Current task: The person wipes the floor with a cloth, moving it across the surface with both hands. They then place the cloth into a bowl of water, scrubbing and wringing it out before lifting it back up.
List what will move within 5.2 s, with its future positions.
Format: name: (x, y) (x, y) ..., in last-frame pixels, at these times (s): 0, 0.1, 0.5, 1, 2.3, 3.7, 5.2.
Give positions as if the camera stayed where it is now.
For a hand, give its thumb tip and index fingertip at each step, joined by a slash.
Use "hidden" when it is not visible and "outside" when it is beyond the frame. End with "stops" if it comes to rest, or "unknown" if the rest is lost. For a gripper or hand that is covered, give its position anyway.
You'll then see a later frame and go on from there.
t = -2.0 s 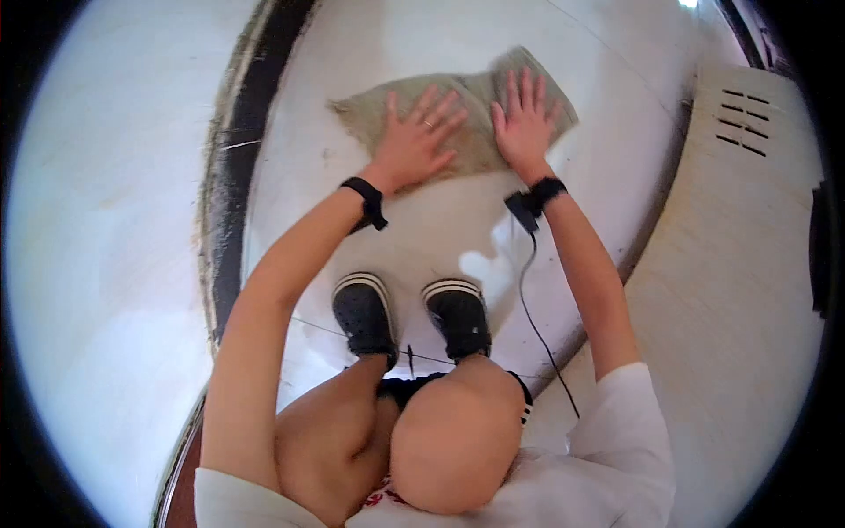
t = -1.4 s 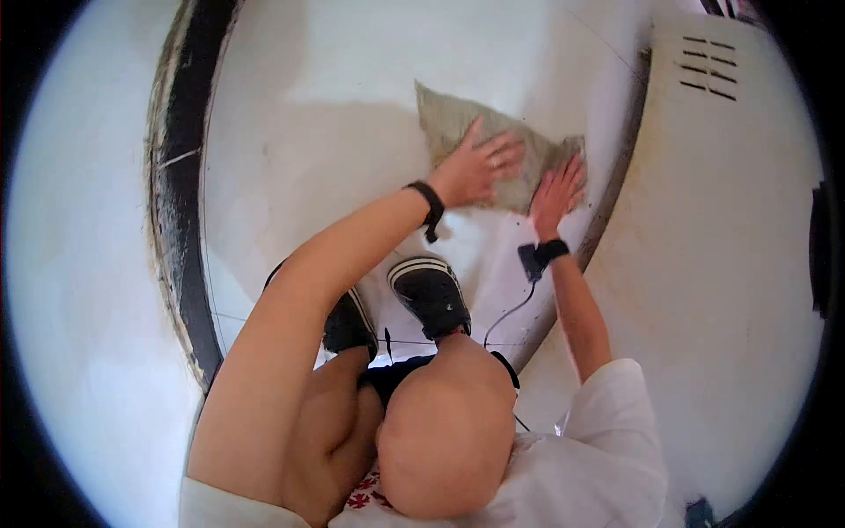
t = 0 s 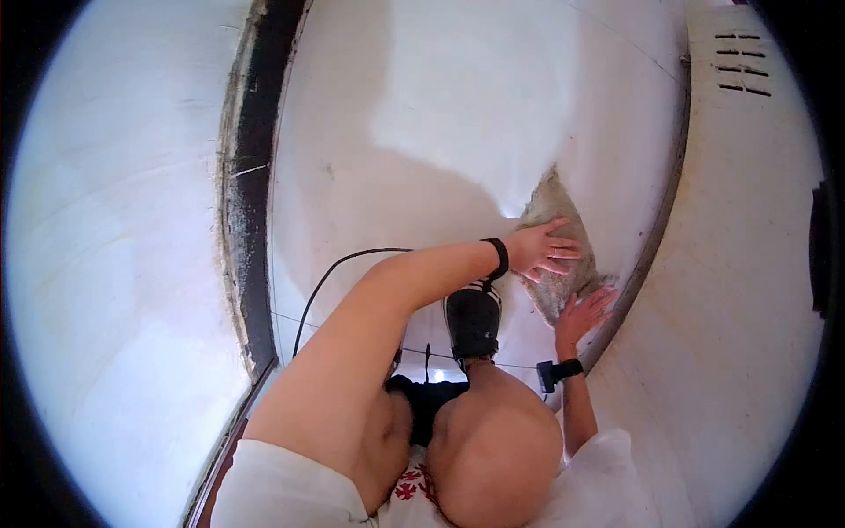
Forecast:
olive-green cloth: (560, 251) (558, 248) (489, 130) (418, 181) (398, 181) (314, 249) (312, 251)
left hand: (536, 282)/(568, 275) (533, 279)/(565, 271) (467, 146)/(493, 113) (405, 204)/(403, 162) (405, 204)/(394, 159) (270, 274)/(272, 266) (310, 267)/(296, 246)
right hand: (571, 291)/(597, 282) (557, 289)/(578, 264) (496, 155)/(506, 115) (427, 208)/(419, 165) (413, 206)/(402, 168) (329, 251)/(300, 243) (308, 231)/(301, 199)

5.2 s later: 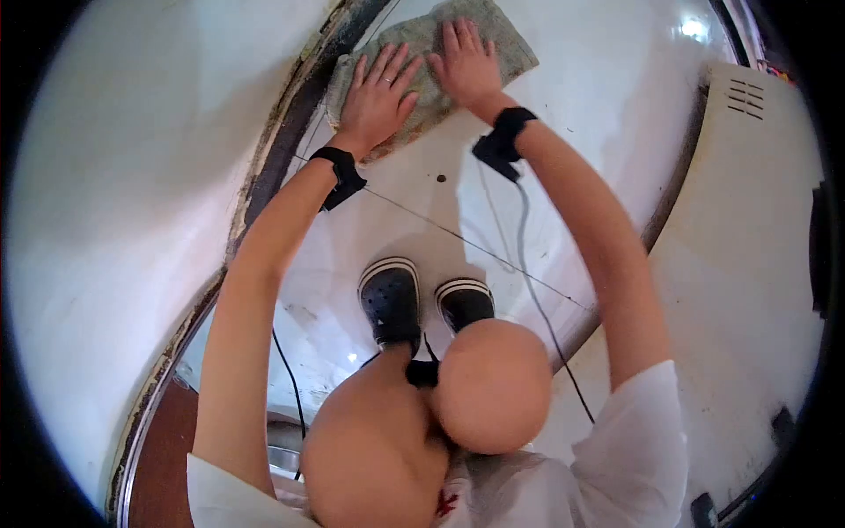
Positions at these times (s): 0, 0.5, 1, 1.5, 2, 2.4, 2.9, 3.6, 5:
olive-green cloth: (425, 75) (467, 106) (512, 214) (504, 107) (547, 224) (582, 196) (567, 241) (509, 151) (345, 231)
left hand: (412, 92)/(420, 57) (463, 139)/(475, 102) (496, 249)/(522, 222) (497, 135)/(512, 98) (531, 260)/(564, 237) (570, 223)/(601, 205) (548, 268)/(580, 263) (467, 185)/(509, 131) (278, 321)/(273, 311)
right hand: (431, 55)/(445, 21) (478, 97)/(493, 64) (522, 223)/(547, 195) (522, 102)/(534, 71) (557, 241)/(577, 224) (599, 202)/(621, 190) (574, 269)/(597, 263) (500, 167)/(515, 128) (349, 243)/(318, 228)

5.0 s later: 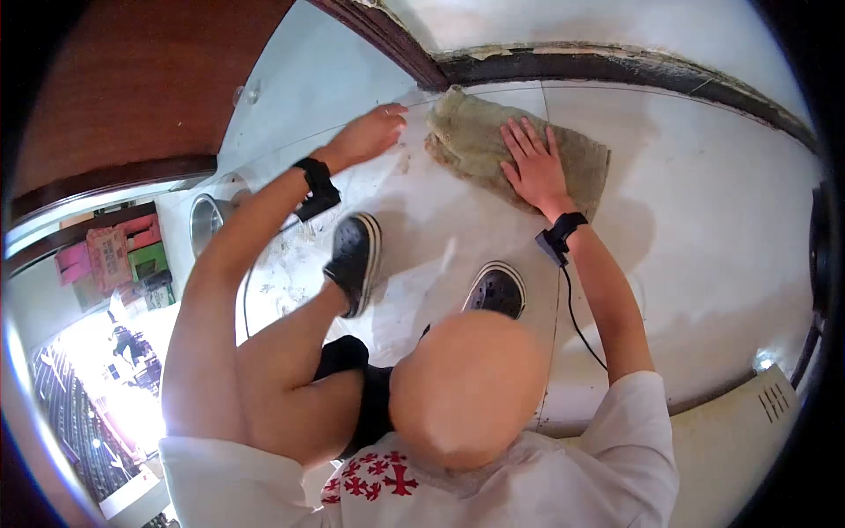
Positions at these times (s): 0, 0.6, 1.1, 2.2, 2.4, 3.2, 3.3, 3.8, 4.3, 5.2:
olive-green cloth: (515, 152) (520, 151) (540, 155) (546, 286) (515, 325) (532, 349) (524, 353) (467, 354) (541, 281) (409, 183)
left hand: (395, 135)/(401, 127) (473, 166)/(495, 153) (515, 148)/(537, 118) (539, 303)/(575, 291) (495, 338)/(531, 343) (520, 328)/(538, 338) (506, 334)/(524, 345) (459, 346)/(463, 359) (528, 244)/(547, 266) (357, 171)/(386, 164)
right hand: (505, 161)/(505, 127) (507, 161)/(509, 128) (516, 153)/(530, 125) (562, 307)/(595, 303) (514, 347)/(549, 354) (547, 372)/(574, 380) (526, 379)/(552, 390) (443, 378)/(462, 392) (535, 312)/(568, 323) (409, 207)/(410, 179)

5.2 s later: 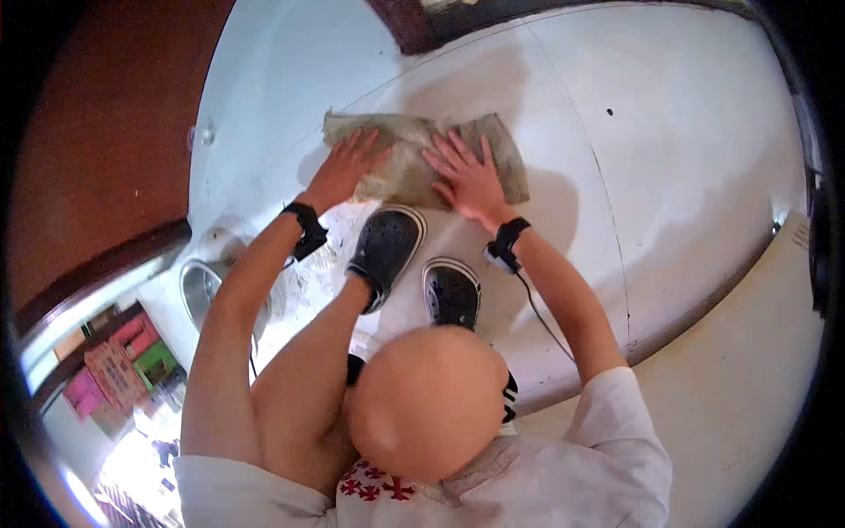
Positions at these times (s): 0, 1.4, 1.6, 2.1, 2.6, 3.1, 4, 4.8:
olive-green cloth: (422, 158) (396, 138) (393, 141) (404, 146) (412, 156) (433, 294) (368, 181) (380, 154)
left hand: (355, 169)/(387, 149) (396, 177)/(406, 153) (395, 180)/(406, 154) (414, 164)/(417, 131) (428, 182)/(432, 145) (416, 325)/(446, 313) (363, 205)/(372, 169) (389, 173)/(394, 132)
right hand: (434, 183)/(426, 151) (499, 225)/(487, 181) (490, 233)/(478, 190) (425, 121)/(431, 91) (435, 133)/(451, 105) (446, 318)/(469, 302) (377, 183)/(391, 151) (407, 137)/(421, 105)

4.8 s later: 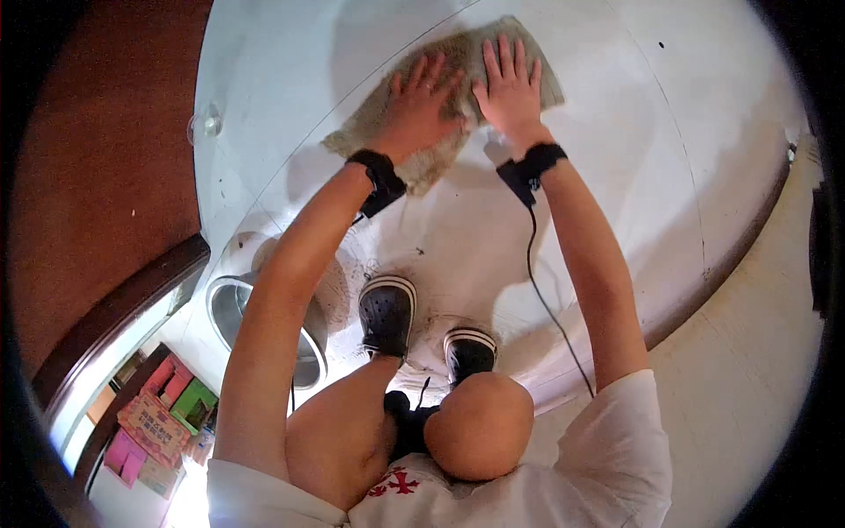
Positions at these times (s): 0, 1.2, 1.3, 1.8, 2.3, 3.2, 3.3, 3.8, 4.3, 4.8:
olive-green cloth: (446, 99) (544, 291) (534, 311) (590, 277) (578, 299) (501, 220) (464, 205) (373, 203) (387, 202) (376, 208)
left hand: (462, 120)/(461, 71) (529, 334)/(568, 327) (510, 348)/(548, 346) (583, 280)/(611, 274) (550, 306)/(590, 299) (442, 228)/(483, 187) (401, 215)/(428, 167) (324, 223)/(330, 178) (333, 211)/(341, 159) (336, 212)/(346, 168)
right hand: (476, 77)/(487, 40) (561, 330)/(584, 315) (539, 350)/(562, 336) (612, 298)/(636, 285) (576, 336)/(602, 331) (472, 235)/(486, 199) (433, 216)/(436, 178) (352, 227)/(336, 197) stops

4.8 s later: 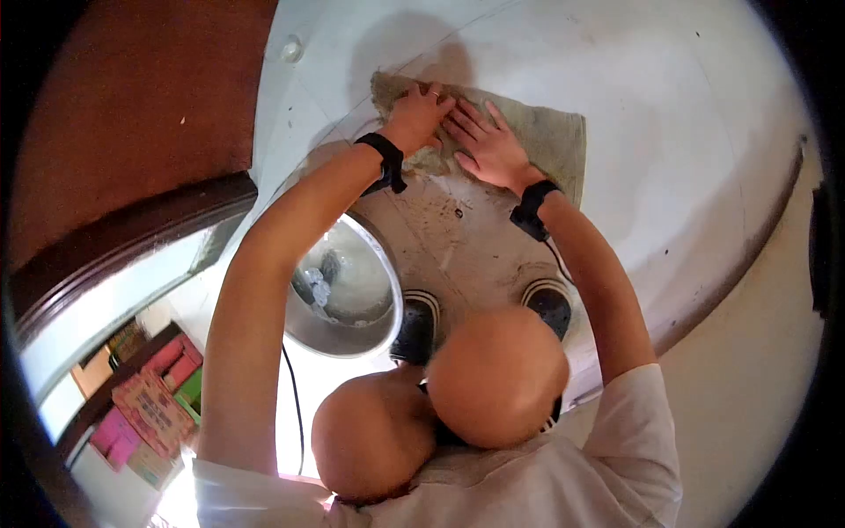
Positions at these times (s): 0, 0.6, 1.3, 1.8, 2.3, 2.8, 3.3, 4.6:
olive-green cloth: (482, 139) (476, 137) (484, 135) (495, 175) (516, 305) (597, 278) (539, 338) (570, 290)
stainless steel bowl: (335, 284) (335, 284) (335, 284) (335, 284) (335, 284) (335, 284) (335, 284) (323, 263)
left hand: (432, 144)/(450, 99) (433, 152)/(447, 110) (438, 139)/(433, 98) (464, 195)/(438, 153) (499, 308)/(493, 251) (569, 283)/(605, 244) (517, 340)/(555, 328) (248, 268)/(237, 262)
right hand: (457, 153)/(445, 120) (581, 184)/(559, 149) (553, 226)/(548, 194) (501, 201)/(502, 169) (512, 323)/(527, 302) (589, 296)/(610, 280) (516, 353)/(530, 338) (551, 275)/(576, 258)

